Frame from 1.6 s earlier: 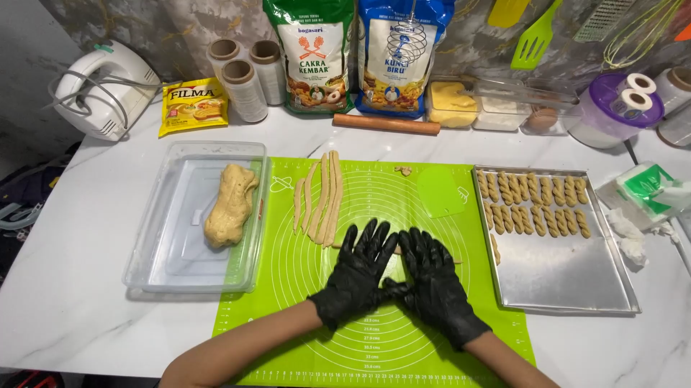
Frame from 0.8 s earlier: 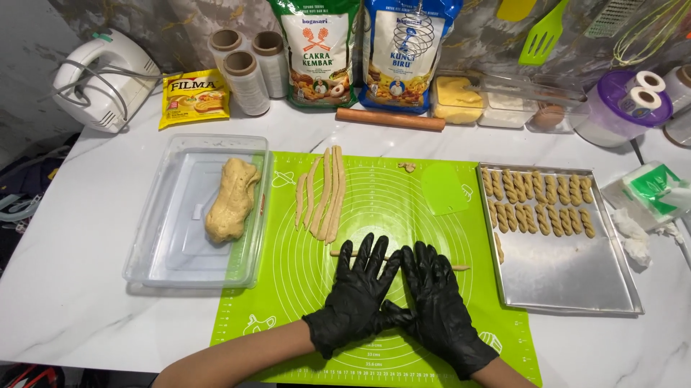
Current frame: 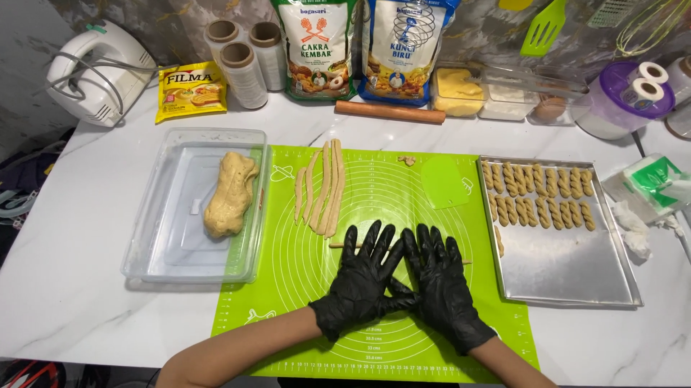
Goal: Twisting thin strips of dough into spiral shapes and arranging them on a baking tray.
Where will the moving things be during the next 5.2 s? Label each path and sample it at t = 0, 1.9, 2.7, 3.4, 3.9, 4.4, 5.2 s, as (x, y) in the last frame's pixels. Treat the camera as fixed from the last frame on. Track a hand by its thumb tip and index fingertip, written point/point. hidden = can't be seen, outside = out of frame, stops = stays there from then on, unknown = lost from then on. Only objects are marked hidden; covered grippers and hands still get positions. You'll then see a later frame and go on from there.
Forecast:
thin dough strip for twisting: (402, 253) (400, 250) (415, 226) (402, 214) (394, 218) (407, 234) (403, 244)
left hand: (416, 303)/(406, 239) (326, 229)/(340, 223) (369, 188)/(382, 177) (373, 189)/(380, 176) (377, 184)/(379, 168) (380, 176)/(373, 164) (371, 187)/(378, 178)
right hand: (389, 284)/(406, 234) (464, 262)/(469, 250) (437, 314)/(450, 271) (403, 263)/(405, 218) (382, 229)/(385, 190) (416, 235)/(419, 197) (422, 292)/(429, 249)

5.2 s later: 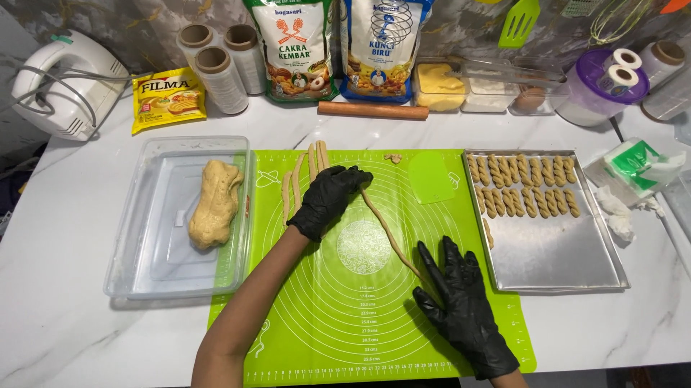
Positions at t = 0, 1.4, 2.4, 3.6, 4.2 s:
thin dough strip for twisting: (395, 246) (395, 243) (395, 230) (402, 224) (399, 232)
left hand: (359, 189)/(366, 180) (362, 192)/(367, 188) (407, 214)/(402, 208) (373, 219)/(382, 190) (375, 217)/(379, 191)
right hand: (416, 293)/(421, 249) (427, 320)/(406, 298) (421, 206)/(421, 199) (420, 233)/(417, 213) (417, 236)/(414, 229)

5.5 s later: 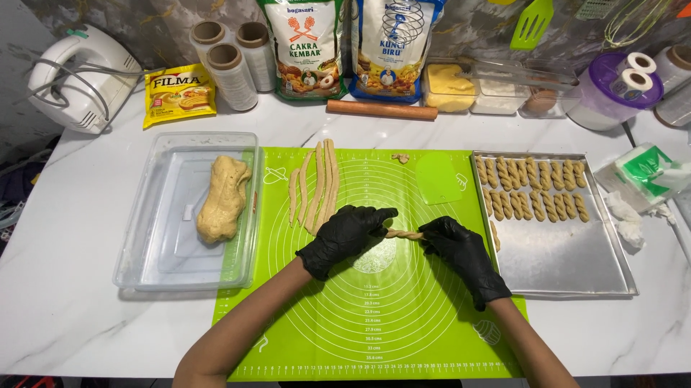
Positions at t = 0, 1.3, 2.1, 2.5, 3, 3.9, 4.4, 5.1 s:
green plastic dough scraper: (438, 179) (438, 179) (438, 179) (438, 179) (436, 172) (451, 174) (449, 174) (446, 185)
left hand: (380, 231)/(395, 210) (380, 245)/(387, 226) (379, 233)/(383, 224) (376, 232)/(380, 220) (379, 237)/(385, 218) (422, 163)/(412, 167) (437, 185)/(429, 187) (421, 201)/(417, 201)
right hand: (425, 237)/(424, 231) (430, 235)/(436, 230) (428, 249)/(434, 232) (444, 208)/(463, 190) (417, 189)/(476, 152) (448, 200)/(465, 181) (451, 205)/(463, 188) (437, 188)/(445, 177)

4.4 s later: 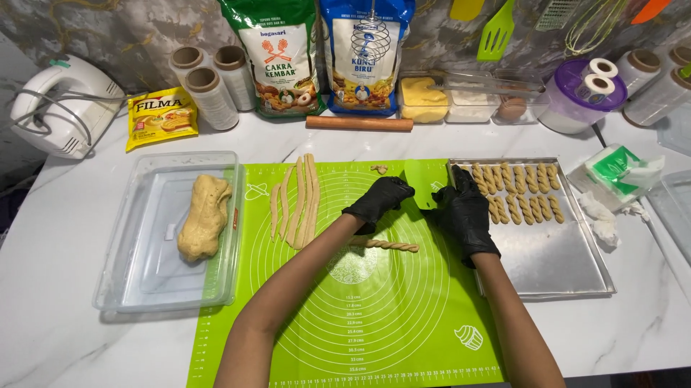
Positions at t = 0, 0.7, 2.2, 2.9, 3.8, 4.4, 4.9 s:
thin dough strip for twisting: (385, 245) (385, 245) (392, 246) (361, 244) (410, 249) stops
green plastic dough scraper: (425, 183) (416, 195) (390, 191) (367, 215) (432, 197) stops
left hand: (416, 194)/(409, 197) (396, 211)/(393, 212) (366, 252)/(367, 239) (371, 247)/(363, 229) (355, 261)/(355, 246) (391, 180)/(388, 175) (391, 174)/(388, 169)
right hand: (428, 213)/(439, 196) (407, 199)/(416, 188) (382, 206)/(392, 189) (356, 224)/(378, 191) (418, 200)/(438, 179) (457, 200)/(460, 172) (456, 202)/(449, 180)

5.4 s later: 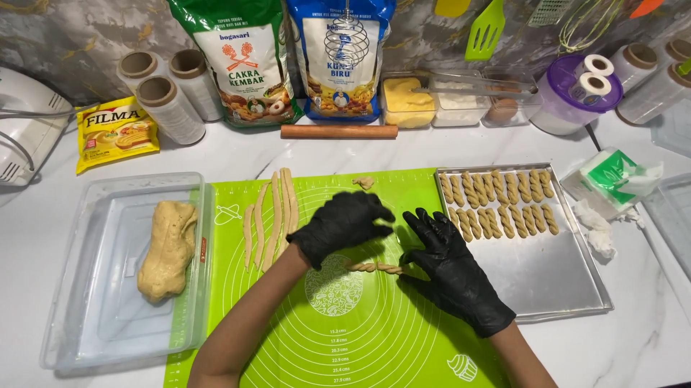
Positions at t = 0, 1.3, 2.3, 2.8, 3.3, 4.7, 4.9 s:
thin dough strip for twisting: (391, 269) (474, 253) (470, 261) stops
short twisted dough piece: (363, 267) hidden hidden hidden hidden (472, 250) (487, 258)
left hand: (392, 229)/(392, 217) (472, 246)/(476, 239) (462, 243)/(471, 245) (470, 243)/(476, 245) (435, 221)/(459, 221) (463, 242)/(465, 239) (487, 248)/(489, 245)
right hand: (400, 280)/(402, 258) (480, 268)/(490, 257) (483, 276)/(485, 267) (479, 281)/(478, 268) (492, 283)/(489, 262) (475, 265)/(481, 263) (495, 272)/(499, 270)

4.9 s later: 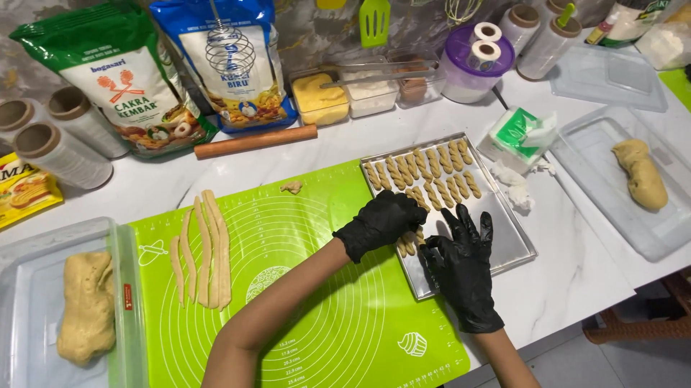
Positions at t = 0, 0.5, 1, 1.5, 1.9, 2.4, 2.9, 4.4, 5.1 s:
long flat dough strip: (223, 249) (223, 249) (223, 249) (223, 249) (223, 249) (231, 247) (215, 279) (285, 304) (290, 298)
left hand: (420, 227)/(421, 223) (420, 232)/(415, 230) (401, 218)/(411, 216) (321, 231)/(309, 197) (214, 227)/(199, 214) (214, 194)/(219, 193) (221, 216)/(217, 214) (239, 354)/(218, 308) (281, 323)/(249, 277)
right hand: (424, 250)/(428, 247) (420, 255)/(423, 239) (435, 253)/(436, 246) (368, 258)/(359, 233) (311, 282)/(298, 258) (311, 284)/(297, 259) (309, 281)/(297, 257) (353, 292)/(347, 260) (312, 304)/(312, 254)

